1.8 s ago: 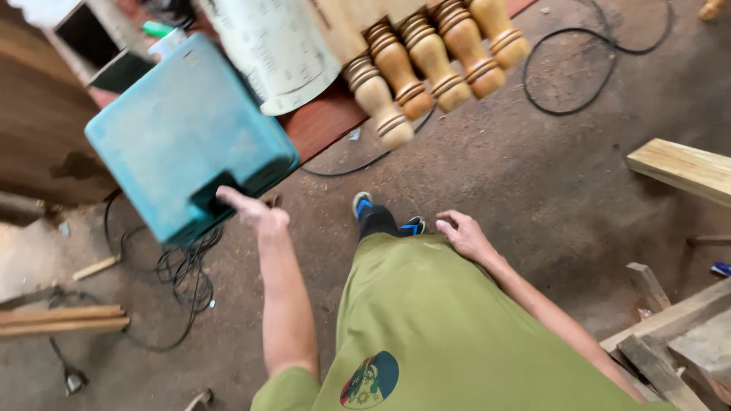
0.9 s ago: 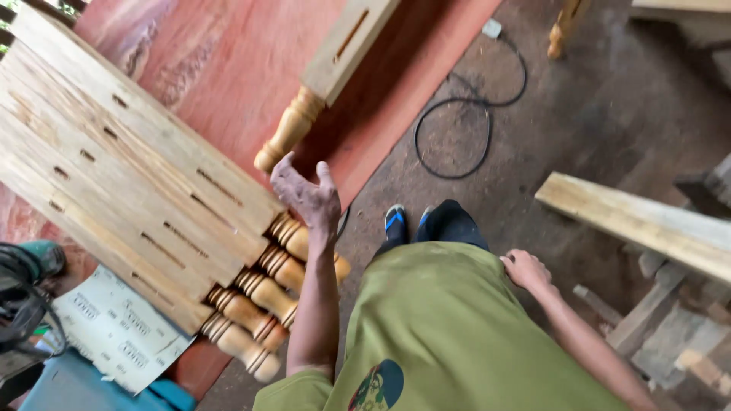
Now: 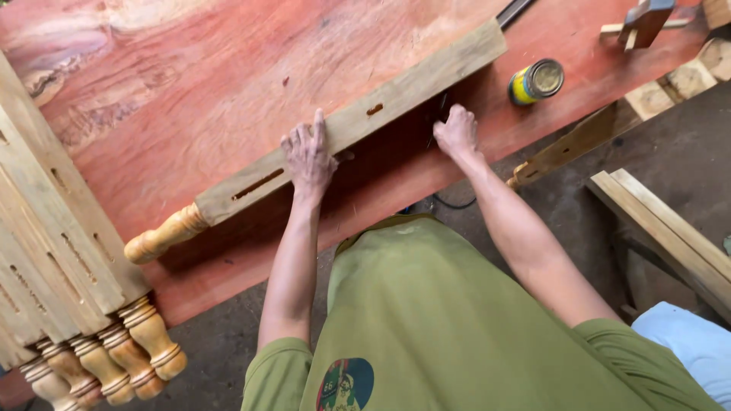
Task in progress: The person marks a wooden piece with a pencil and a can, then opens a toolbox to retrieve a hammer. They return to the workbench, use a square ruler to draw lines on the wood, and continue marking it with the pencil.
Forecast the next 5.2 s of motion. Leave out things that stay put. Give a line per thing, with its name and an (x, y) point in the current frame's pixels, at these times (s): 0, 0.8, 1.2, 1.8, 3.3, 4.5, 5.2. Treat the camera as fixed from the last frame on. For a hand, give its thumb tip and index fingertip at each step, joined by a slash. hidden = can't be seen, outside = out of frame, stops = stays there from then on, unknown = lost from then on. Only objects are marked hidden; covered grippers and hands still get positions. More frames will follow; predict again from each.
wooden leg with turned end and mortises: (337, 131) (328, 153) (330, 169) (335, 177) (280, 60) (331, 64) (337, 53)
thin gray pencil: (440, 116) (606, 40) (556, 35) (545, 39) (562, 77) stops
wooden marking gauge: (645, 23) (645, 23) (645, 23) (645, 23) (645, 23) outside (469, 143)
left hand: (325, 160)/(317, 112) (339, 154)/(331, 119) (337, 160)/(337, 134) (353, 156)/(339, 128) (282, 32)/outside (432, 132)/(370, 133) (380, 118)/(386, 109)
right hand: (442, 121)/(450, 120) (546, 75)/(598, 34) (532, 46)/(543, 35) (511, 54)/(523, 51) (470, 147)/(474, 102) outside (464, 164)/(445, 127)

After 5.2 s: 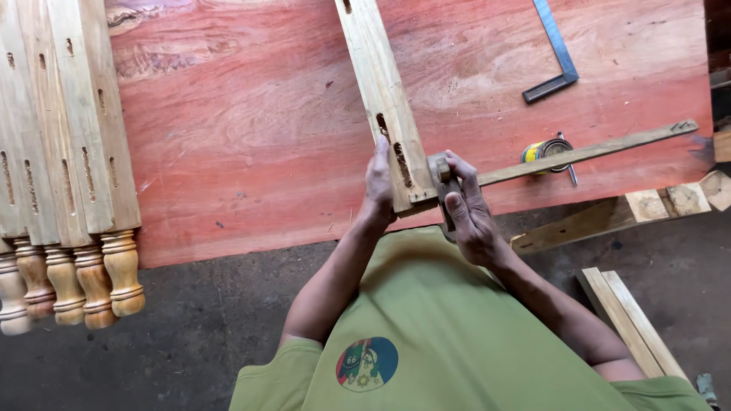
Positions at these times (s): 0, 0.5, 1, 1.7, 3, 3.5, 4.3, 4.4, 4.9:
wooden leg with turned end and mortises: (379, 80) (380, 82) (382, 79) (379, 84) (361, 90) (308, 113) (358, 108) (375, 105) (381, 103)
thin gray pencil: (568, 162) (568, 162) (568, 162) (568, 162) (568, 162) (568, 162) (568, 151) (571, 151) (571, 135)
wooden marking gauge: (463, 183) (443, 147) (451, 179) (442, 165) (590, 148) (657, 167) (657, 158) stops
left hand: (393, 134)/(402, 132) (374, 137)/(385, 138) (368, 135)/(378, 134) (368, 132)/(380, 132) (346, 159)/(368, 155) (276, 172)/(277, 195) (345, 157)/(307, 140) (347, 167)/(313, 144) (263, 247)/(230, 250)
right hand: (452, 197)/(446, 162) (438, 149)/(432, 122) (446, 181)/(442, 152) (439, 162)/(433, 137) (567, 166)/(598, 148) (626, 159)/(630, 151) (574, 169)/(575, 155) (572, 163)/(576, 157) (535, 156)/(565, 132)

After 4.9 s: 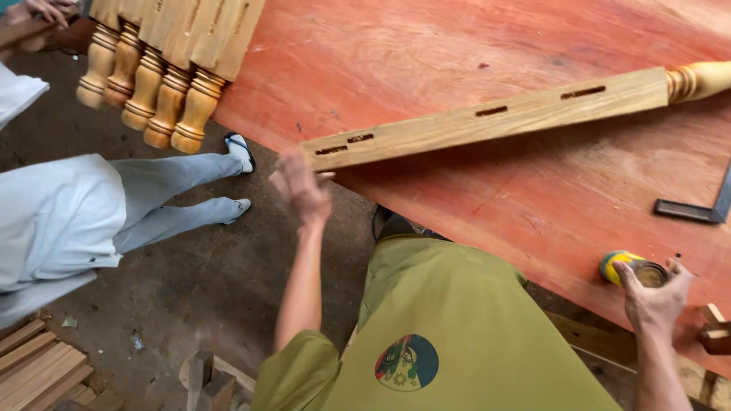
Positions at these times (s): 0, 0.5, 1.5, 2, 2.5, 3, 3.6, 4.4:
wooden leg with turned end and mortises: (520, 114) (500, 111) stops
small can with yellow label: (632, 272) (410, 186) (364, 169) stops
thin gray pencil: (674, 266) (398, 149) (369, 131) (374, 131) (373, 130) (373, 131) (373, 130) (379, 134)
left hand: (329, 173)/(300, 155) (403, 203)/(398, 171) (364, 169)/(357, 159) stops
right hand: (625, 261)/(670, 260) (396, 208)/(425, 164) (361, 174)/(369, 155) stops

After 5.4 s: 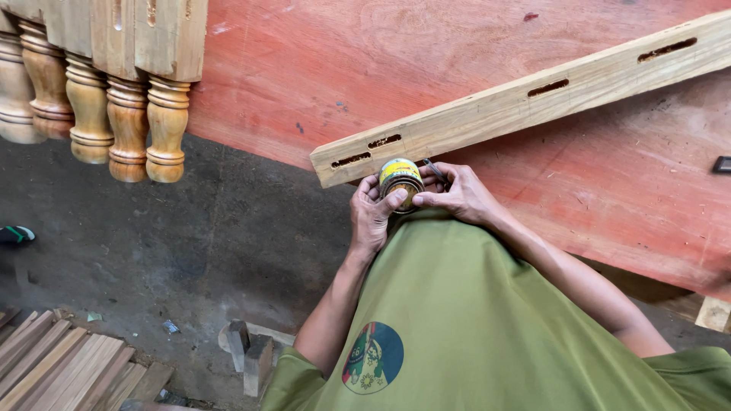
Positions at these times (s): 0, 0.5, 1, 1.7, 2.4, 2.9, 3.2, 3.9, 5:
wooden leg with turned end and mortises: (560, 90) (560, 90) (560, 90) (560, 90) (560, 90) (560, 90) (560, 90) (560, 90) (575, 92)
small can with yellow label: (401, 184) (402, 183) (402, 183) (404, 184) (404, 184) (404, 184) (403, 185) (402, 185) (677, 220)
thin gray pencil: (435, 171) (434, 171) (433, 172) (451, 148) (424, 155) (425, 156) (440, 165) (447, 173) hidden
left hand: (406, 190)/(388, 174) (406, 190)/(388, 173) (407, 190)/(388, 173) (404, 189)/(386, 173) (405, 190)/(387, 174) (404, 189)/(387, 174) (404, 189)/(387, 174) (404, 190)/(387, 174) (311, 181)/(327, 168)
right hand: (408, 202)/(407, 176) (408, 202)/(406, 175) (407, 202)/(406, 175) (446, 145)/(434, 151) (407, 156)/(402, 156) (409, 157)/(405, 156) (421, 164)/(416, 162) (434, 173)/(433, 173) (715, 189)/outside

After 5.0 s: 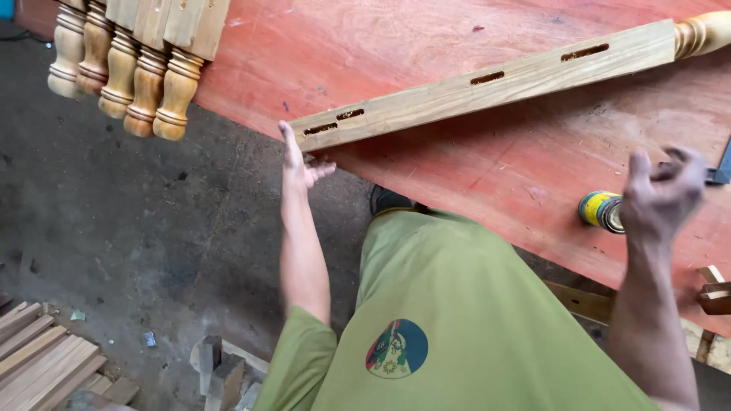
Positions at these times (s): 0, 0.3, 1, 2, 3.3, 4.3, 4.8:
wooden leg with turned end and mortises: (514, 80) (516, 88) (503, 94) (597, 384) (669, 360) (612, 341) (612, 341)
thin gray pencil: hidden hidden hidden hidden (548, 396) (633, 365) hidden
left hand: (279, 126)/(304, 136) (300, 115)/(313, 127) (237, 149)/(261, 139) (674, 403)/outside outside (606, 319)/(603, 313) (310, 148)/(304, 141)
right hand: (630, 154)/(659, 148) (585, 38)/(581, 87) (596, 74)/(587, 55) outside (552, 388)/(538, 384) (622, 353)/(631, 350) unknown

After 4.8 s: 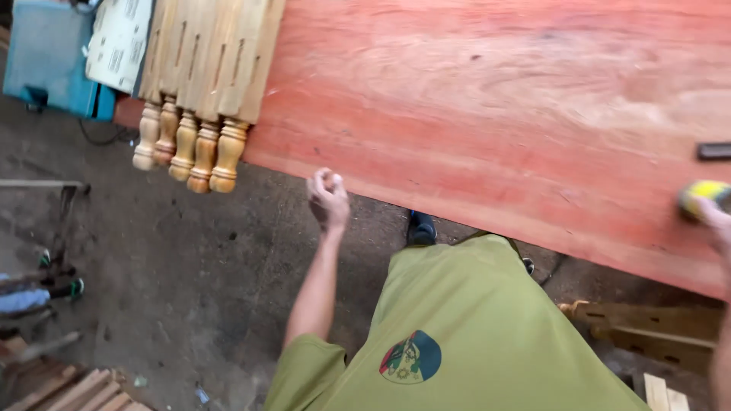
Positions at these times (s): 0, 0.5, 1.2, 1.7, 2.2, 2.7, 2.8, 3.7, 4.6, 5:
wooden leg with turned end and mortises: (251, 63) (243, 29) (330, 77) (384, 135) (417, 150) (415, 161) (422, 153) (417, 155) (413, 160) (413, 160)
thin gray pencil: hidden hidden (558, 149) (728, 181) outside outside outside (588, 55) (528, 106) (474, 115)
metal try square: (715, 151) (715, 151) (715, 151) (715, 151) outside outside outside (448, 127) (406, 147) (403, 150)
left hand: (335, 178)/(329, 173) (262, 76)/(236, 67) (314, 163)/(296, 153) (356, 197)/(312, 181) (447, 167)/(412, 139) (684, 110)/(687, 65) (617, 92)/(560, 60) (452, 131)/(457, 114) (402, 147)/(398, 138) (395, 151)/(392, 142)

